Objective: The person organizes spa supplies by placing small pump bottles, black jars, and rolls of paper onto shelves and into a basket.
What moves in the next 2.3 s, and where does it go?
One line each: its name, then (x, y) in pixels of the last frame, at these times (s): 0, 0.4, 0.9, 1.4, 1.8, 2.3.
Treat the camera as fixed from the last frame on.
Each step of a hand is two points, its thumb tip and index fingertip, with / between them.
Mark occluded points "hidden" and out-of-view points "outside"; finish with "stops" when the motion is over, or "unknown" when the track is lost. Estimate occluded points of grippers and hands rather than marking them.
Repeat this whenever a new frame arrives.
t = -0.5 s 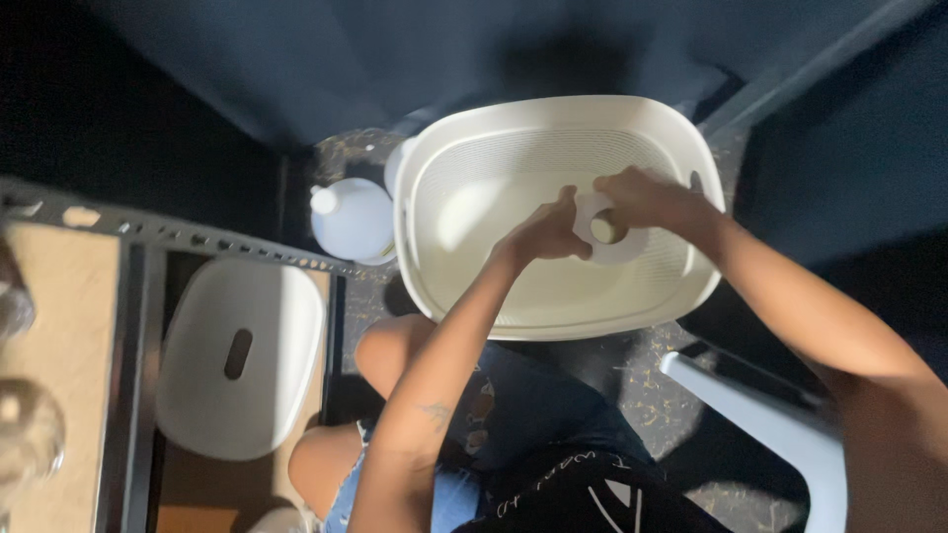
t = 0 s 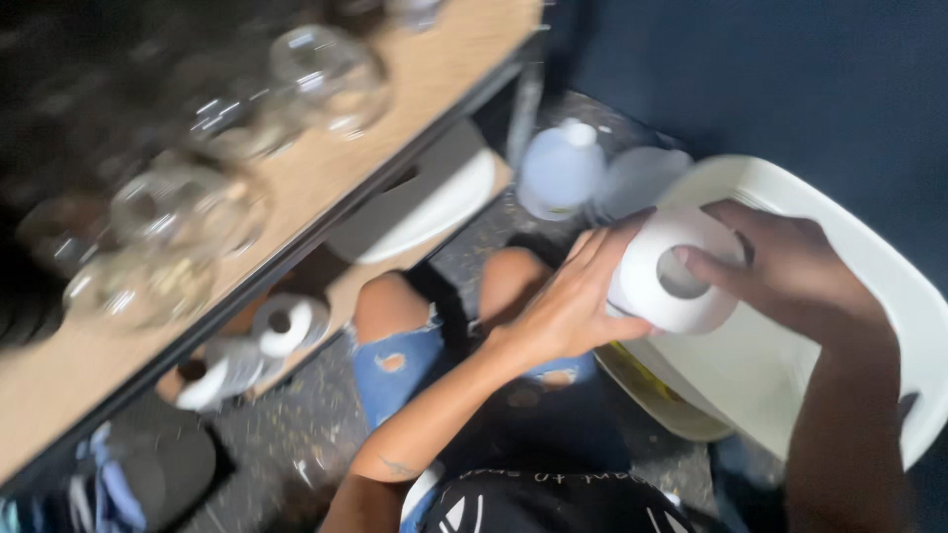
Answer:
white toilet paper roll: (675, 272) (351, 330) (219, 389) (218, 362) stops
left hand: (653, 329)/(648, 215) (412, 353)/(343, 293) (295, 380)/(212, 379) (274, 366)/(214, 372) (271, 367)/(217, 370) (385, 320)/(347, 295)
right hand: (684, 249)/(687, 225) (425, 315)/(399, 243) (285, 390)/(258, 329) (263, 351)/(284, 321) (262, 350)/(290, 326) (418, 302)/(412, 266)

